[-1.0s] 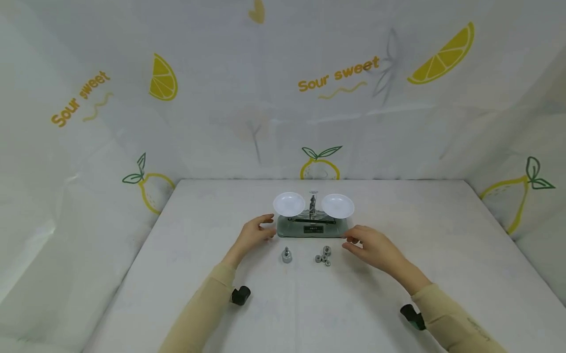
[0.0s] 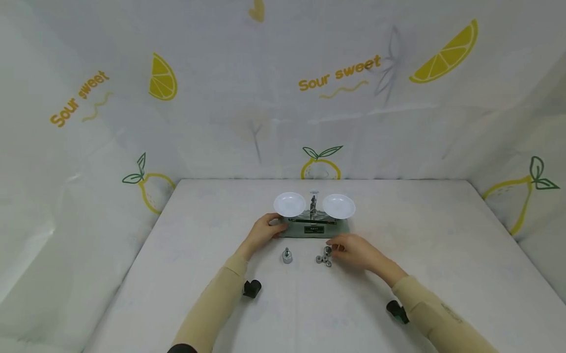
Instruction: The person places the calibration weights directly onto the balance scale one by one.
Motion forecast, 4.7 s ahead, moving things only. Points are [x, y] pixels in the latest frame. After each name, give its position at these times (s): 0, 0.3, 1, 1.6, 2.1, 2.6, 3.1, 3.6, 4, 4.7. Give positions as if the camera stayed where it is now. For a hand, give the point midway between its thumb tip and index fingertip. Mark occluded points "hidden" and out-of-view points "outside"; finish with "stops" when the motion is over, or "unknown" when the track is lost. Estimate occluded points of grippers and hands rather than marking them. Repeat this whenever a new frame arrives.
medium steel calibration weight: [327, 251] [327, 250] [328, 251] [329, 250] [335, 240] [341, 218] [335, 203] stops
right hand: [337, 251] [336, 252] [335, 254] [338, 253] [342, 243] [350, 220] [345, 205] [341, 203] [340, 204] [345, 205]

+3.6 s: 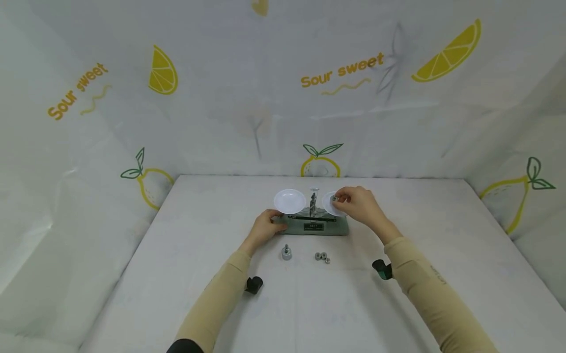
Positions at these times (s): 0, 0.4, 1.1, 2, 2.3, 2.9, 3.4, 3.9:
right hand: [342, 201] [340, 202] [345, 203] [331, 234] [332, 243] [333, 254] stops

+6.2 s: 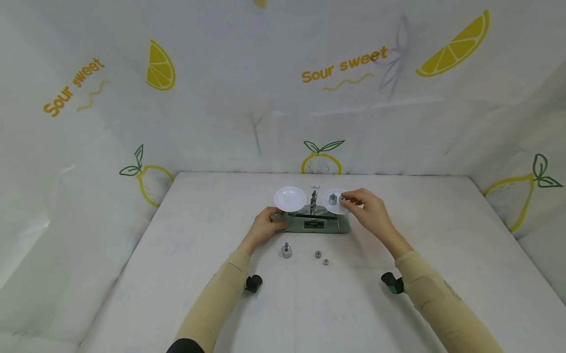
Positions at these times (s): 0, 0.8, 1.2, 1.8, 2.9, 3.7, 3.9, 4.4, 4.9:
very small steel calibration weight: [325, 262] [325, 262] [325, 262] [325, 262] [325, 262] [325, 261] [324, 262] [329, 237] [339, 206]
right hand: [349, 200] [348, 198] [349, 198] [354, 199] [333, 252] [333, 264] [332, 265] [337, 241] [348, 208]

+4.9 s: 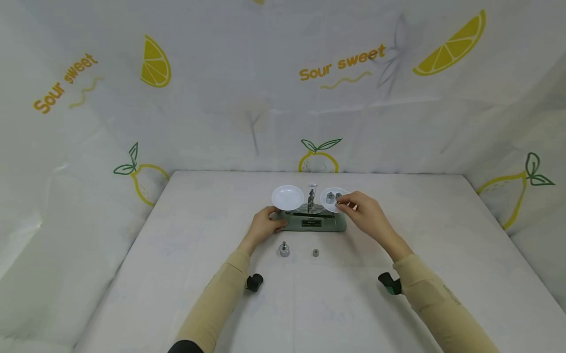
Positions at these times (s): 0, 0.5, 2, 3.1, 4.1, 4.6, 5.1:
small steel calibration weight: [316, 253] [316, 253] [316, 253] [316, 253] [330, 220] [343, 199] [343, 199]
right hand: [345, 206] [344, 204] [332, 227] [323, 257] [337, 224] [352, 200] [351, 199]

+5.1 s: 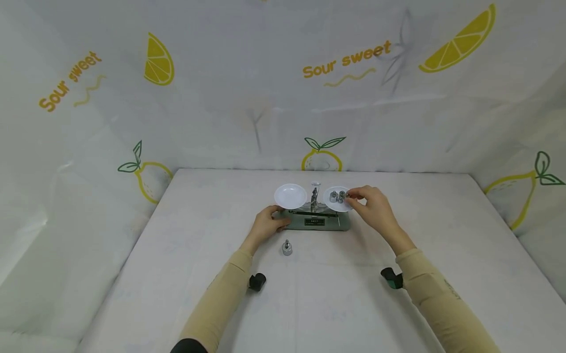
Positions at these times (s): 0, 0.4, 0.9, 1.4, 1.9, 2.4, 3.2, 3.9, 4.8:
left hand: [294, 216] [294, 215] [293, 216] [294, 215] [293, 215] [293, 215] [293, 215] [292, 227] [293, 243]
right hand: [354, 198] [354, 198] [355, 199] [365, 190] [362, 206] [352, 215] stops

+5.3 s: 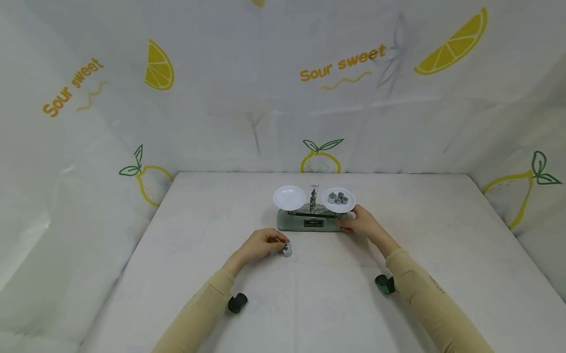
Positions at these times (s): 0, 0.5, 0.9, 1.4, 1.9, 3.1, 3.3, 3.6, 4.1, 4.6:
tiny steel calibration weight: [287, 243] [285, 243] [278, 222] [275, 202] [284, 193] stops
left hand: [293, 245] [290, 243] [284, 223] [281, 202] [289, 195] [294, 194] [291, 193] [284, 194] [282, 219] [295, 246]

